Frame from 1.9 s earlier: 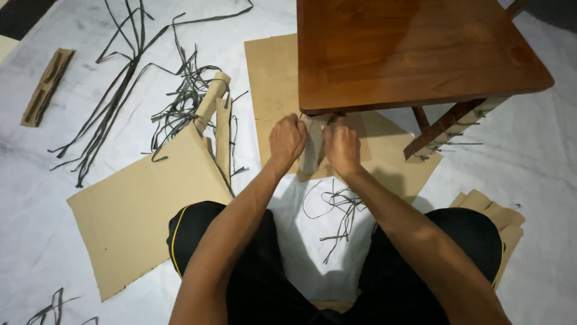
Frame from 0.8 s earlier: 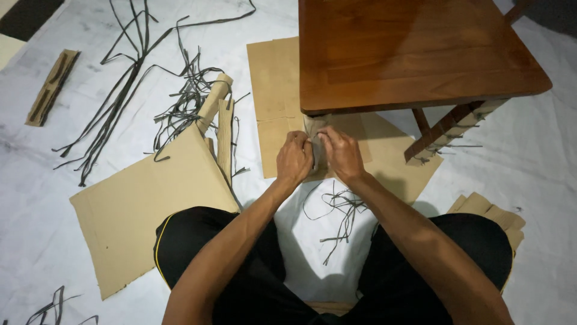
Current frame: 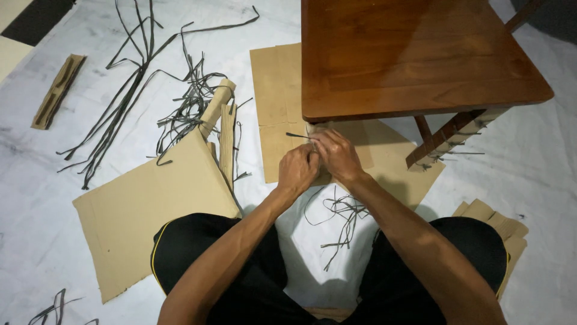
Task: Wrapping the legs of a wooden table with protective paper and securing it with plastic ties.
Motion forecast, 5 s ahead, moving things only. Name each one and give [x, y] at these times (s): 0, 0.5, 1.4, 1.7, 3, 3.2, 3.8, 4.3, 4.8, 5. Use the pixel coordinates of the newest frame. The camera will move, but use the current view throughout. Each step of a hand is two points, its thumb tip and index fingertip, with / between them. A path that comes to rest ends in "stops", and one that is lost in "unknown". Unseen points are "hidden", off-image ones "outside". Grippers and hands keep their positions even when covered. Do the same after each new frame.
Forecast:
black plastic tie: [306, 137] [311, 135] [315, 135] [312, 134] [314, 123] [314, 122] [316, 122] [318, 123] stops
left hand: [313, 152]/[313, 158] [303, 135]/[304, 132] [315, 135]/[316, 140] [309, 134]/[310, 134] [287, 115]/[286, 116] [291, 112]/[290, 114] [314, 126]/[308, 123] [314, 124]/[304, 123] stops
right hand: [313, 141]/[309, 138] [323, 142]/[311, 138] [320, 140]/[320, 139] [316, 136]/[319, 137] [328, 128]/[324, 128] [329, 127]/[326, 127] [325, 126]/[322, 125] [320, 134]/[316, 131] [317, 132]/[315, 137] [321, 131]/[321, 133]

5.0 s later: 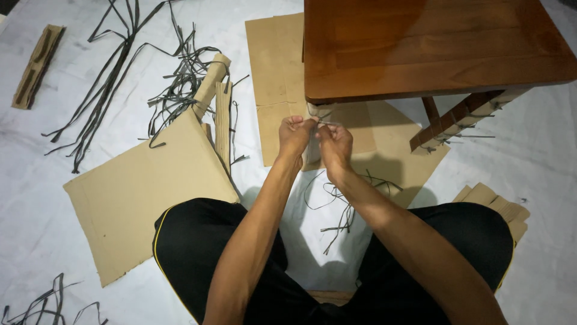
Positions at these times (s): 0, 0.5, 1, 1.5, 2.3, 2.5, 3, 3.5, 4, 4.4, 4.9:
black plastic tie: hidden hidden hidden hidden [353, 181] [353, 181] [355, 183] [348, 131] [336, 111] [295, 90] [302, 136]
left hand: [315, 119]/[301, 119] [316, 121]/[308, 118] [317, 126]/[318, 121] [305, 114]/[305, 113] [302, 136]/[297, 129] [302, 145]/[299, 139] [301, 146]/[297, 141] [296, 130]/[298, 117] [298, 120]/[305, 93] [300, 119]/[308, 99] [302, 132]/[301, 135]
right hand: [321, 126]/[321, 128] [326, 120]/[322, 124] [324, 119]/[323, 126] [328, 119]/[325, 124] [366, 169]/[365, 174] [358, 192]/[355, 195] [354, 191]/[353, 189] [361, 131]/[361, 129] [335, 116]/[335, 117] [330, 119]/[332, 118] [333, 139]/[334, 133]

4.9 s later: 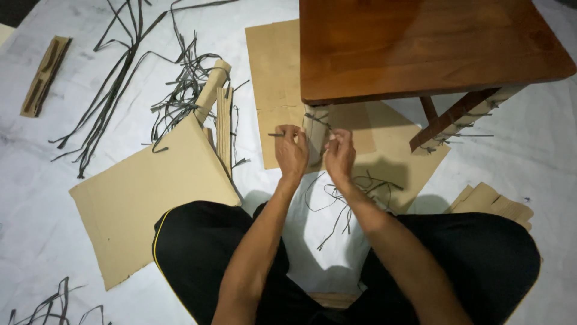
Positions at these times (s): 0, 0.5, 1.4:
black plastic tie: [302, 135] [309, 151] [309, 148]
left hand: [302, 131]/[300, 134] [300, 153]/[300, 154] [319, 159]/[315, 167]
right hand: [333, 138]/[333, 132] [319, 152]/[312, 143] [315, 155]/[309, 144]

